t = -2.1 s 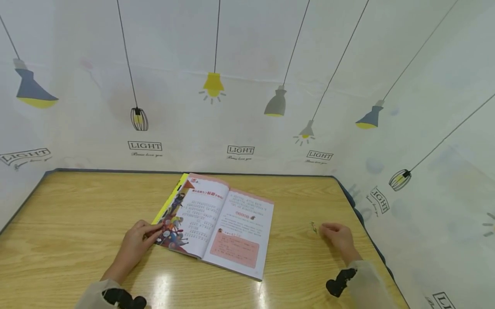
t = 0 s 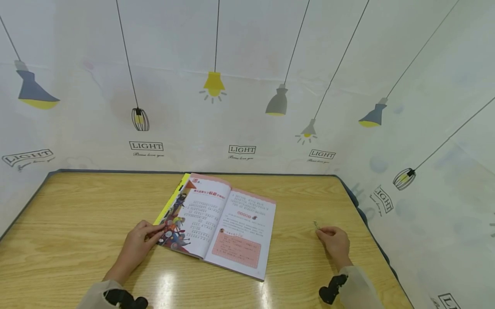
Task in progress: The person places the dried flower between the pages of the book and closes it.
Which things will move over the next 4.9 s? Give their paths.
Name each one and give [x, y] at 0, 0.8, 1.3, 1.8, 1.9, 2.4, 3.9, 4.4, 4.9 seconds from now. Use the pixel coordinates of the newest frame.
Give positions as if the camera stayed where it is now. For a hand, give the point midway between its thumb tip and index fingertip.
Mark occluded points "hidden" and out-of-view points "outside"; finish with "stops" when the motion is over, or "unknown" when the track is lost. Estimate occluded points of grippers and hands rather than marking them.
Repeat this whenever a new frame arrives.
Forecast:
small dried flower: [316, 225] [316, 223] [311, 222] [295, 218] [292, 217] [277, 216] [252, 213] stops
right hand: [317, 227] [317, 225] [311, 223] [296, 219] [293, 219] [278, 218] [253, 215] stops

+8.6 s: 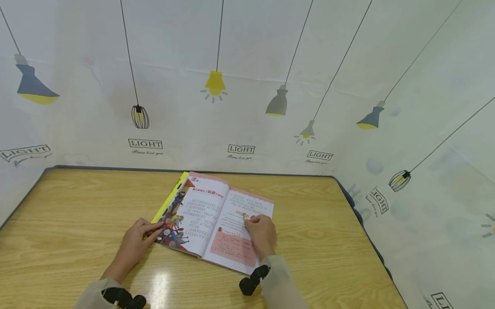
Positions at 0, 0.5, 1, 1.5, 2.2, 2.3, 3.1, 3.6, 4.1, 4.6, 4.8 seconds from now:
left hand: [167, 223] [167, 223] [167, 223] [167, 224] [172, 227] [172, 227] [163, 228] [163, 230] [163, 228] [156, 220] [156, 218]
right hand: [248, 219] [250, 217] [261, 213] [269, 211] stops

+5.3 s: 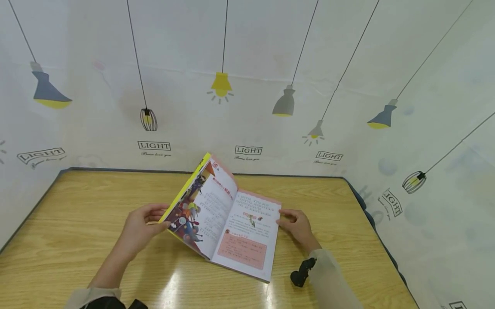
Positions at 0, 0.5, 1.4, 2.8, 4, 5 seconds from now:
book with yellow cover: [226, 221] [236, 222] [246, 228] [247, 227] [246, 232] [246, 231]
left hand: [174, 211] [197, 213] [229, 223] [264, 248] [273, 266] unknown

